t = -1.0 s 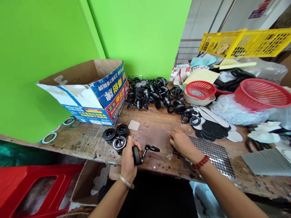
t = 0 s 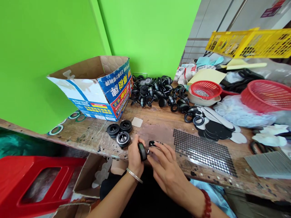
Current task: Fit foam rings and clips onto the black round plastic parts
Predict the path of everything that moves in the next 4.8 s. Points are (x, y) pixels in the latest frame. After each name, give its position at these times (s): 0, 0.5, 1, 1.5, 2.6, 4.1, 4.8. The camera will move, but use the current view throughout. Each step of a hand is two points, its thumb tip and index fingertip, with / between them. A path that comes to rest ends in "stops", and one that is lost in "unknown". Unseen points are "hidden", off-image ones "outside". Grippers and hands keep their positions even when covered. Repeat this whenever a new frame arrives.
black round plastic part with hinged ring: (144, 151) (148, 149) (146, 148) (150, 153) (154, 152) (148, 152) (148, 147)
left hand: (140, 134)/(144, 147) (142, 132)/(145, 144) (141, 132)/(144, 144) (148, 136)/(148, 150) (151, 140)/(149, 146) (145, 136)/(152, 145) (142, 132)/(147, 140)
right hand: (156, 166)/(146, 158) (176, 134)/(175, 137) (172, 135)/(171, 138) (157, 145)/(156, 149) (175, 135)/(174, 136) (157, 152)/(150, 147) (174, 131)/(174, 132)

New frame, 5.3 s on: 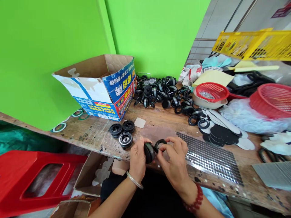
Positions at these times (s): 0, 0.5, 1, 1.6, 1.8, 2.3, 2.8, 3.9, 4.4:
black round plastic part with hinged ring: (151, 151) (151, 151) (157, 163) (153, 180) (146, 175) (137, 131) (140, 129) stops
black round plastic part with hinged ring: (195, 117) (195, 117) (195, 117) (195, 117) (195, 117) (195, 117) (195, 117) (156, 159) (153, 156)
left hand: (144, 135)/(151, 144) (143, 136)/(149, 144) (152, 141)/(157, 153) (148, 149)/(155, 149) (135, 147)/(140, 145) (129, 144)/(118, 128) (133, 140)/(119, 127) (154, 141)/(157, 151) (146, 139)/(148, 152)
right hand: (163, 149)/(160, 152) (161, 161)/(152, 152) (176, 137)/(168, 152) (155, 153)/(147, 160) (150, 148)/(141, 162) (138, 121)/(137, 127) (147, 121)/(146, 119) (172, 154)/(166, 148) (180, 133)/(178, 136)

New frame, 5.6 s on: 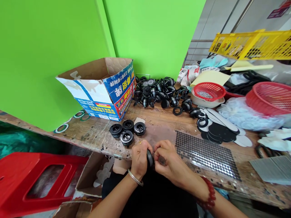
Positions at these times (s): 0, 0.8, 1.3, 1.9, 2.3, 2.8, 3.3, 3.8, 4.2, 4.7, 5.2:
black round plastic part with hinged ring: (150, 159) (149, 152) (152, 151) (150, 150) (152, 152) (153, 155) (150, 153) (164, 163) (150, 153) (158, 154) (156, 154)
clear sheet of black adhesive dots: (206, 155) (206, 155) (206, 155) (192, 150) (194, 150) (194, 150) (194, 150) (194, 150) (199, 151) (212, 160) (212, 160)
left hand: (146, 140)/(152, 157) (141, 133)/(147, 149) (141, 133)/(148, 151) (141, 133)/(147, 150) (143, 134)/(148, 150) (147, 136)/(152, 153) unknown
right hand: (158, 161)/(158, 163) (160, 169)/(150, 159) (178, 129)/(177, 132) (170, 138)/(169, 140) (168, 141)/(168, 144) (163, 148)/(162, 152) (163, 153)/(157, 151) (178, 154)/(174, 155) (195, 156)/(192, 146) (180, 149)/(179, 154) (181, 147)/(179, 151)

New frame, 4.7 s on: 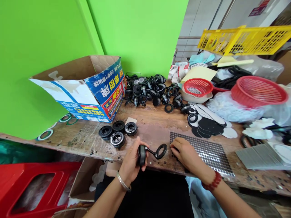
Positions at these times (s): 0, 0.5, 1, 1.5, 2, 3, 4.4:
black round plastic part with hinged ring: (148, 154) (146, 154) (146, 161) (147, 163) (151, 157) (147, 156) (136, 180)
left hand: (142, 136)/(148, 147) (139, 136)/(146, 147) (144, 141)/(152, 152) (145, 144)/(151, 153) (147, 140)/(151, 150) (141, 142)/(147, 149) (131, 155)/(135, 147)
right hand: (172, 146)/(171, 151) (173, 144)/(170, 148) (153, 150)/(152, 154) (158, 167)/(148, 159) (174, 142)/(173, 146) (158, 151)/(156, 155) (140, 163)/(129, 165)

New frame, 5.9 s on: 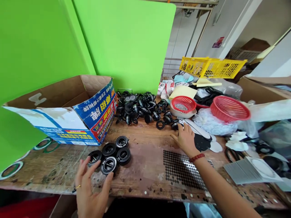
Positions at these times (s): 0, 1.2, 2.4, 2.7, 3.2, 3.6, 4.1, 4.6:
black round plastic part with hinged ring: (181, 126) (147, 173) (145, 178) (147, 178) (148, 179) (152, 181) (147, 176) (146, 178)
left hand: (110, 170)/(102, 159) (143, 159)/(144, 166) (138, 159)/(144, 173) (140, 158)/(146, 172) (143, 159)/(146, 174) (145, 161)/(148, 177) (138, 158)/(142, 172) (138, 159)/(142, 173)
right hand: (173, 134)/(175, 126) (167, 163)/(165, 167) (152, 186)/(146, 189) (155, 184)/(151, 188) (157, 185)/(155, 189) (160, 204)/(148, 195) (166, 161)/(164, 164) (165, 162)/(165, 165)

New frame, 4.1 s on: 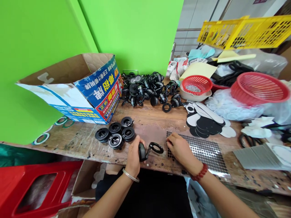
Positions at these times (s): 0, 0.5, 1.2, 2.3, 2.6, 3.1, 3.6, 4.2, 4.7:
black round plastic part with hinged ring: (147, 151) (147, 152) (147, 156) (155, 159) (152, 161) (145, 157) (145, 159) (145, 162) (146, 156)
left hand: (140, 135)/(144, 148) (140, 136)/(144, 149) (143, 138)/(146, 150) (149, 147)/(153, 144) (147, 144)/(150, 153) (140, 138)/(145, 148) (143, 139)/(150, 150) (144, 141)/(150, 153) (140, 136)/(147, 148)
right hand: (169, 141)/(167, 144) (168, 141)/(167, 144) (157, 152)/(152, 151) (166, 156)/(161, 157) (167, 140)/(167, 143) (168, 137)/(166, 140) (153, 150)/(153, 154) (153, 161)/(145, 158) (167, 134)/(166, 137)

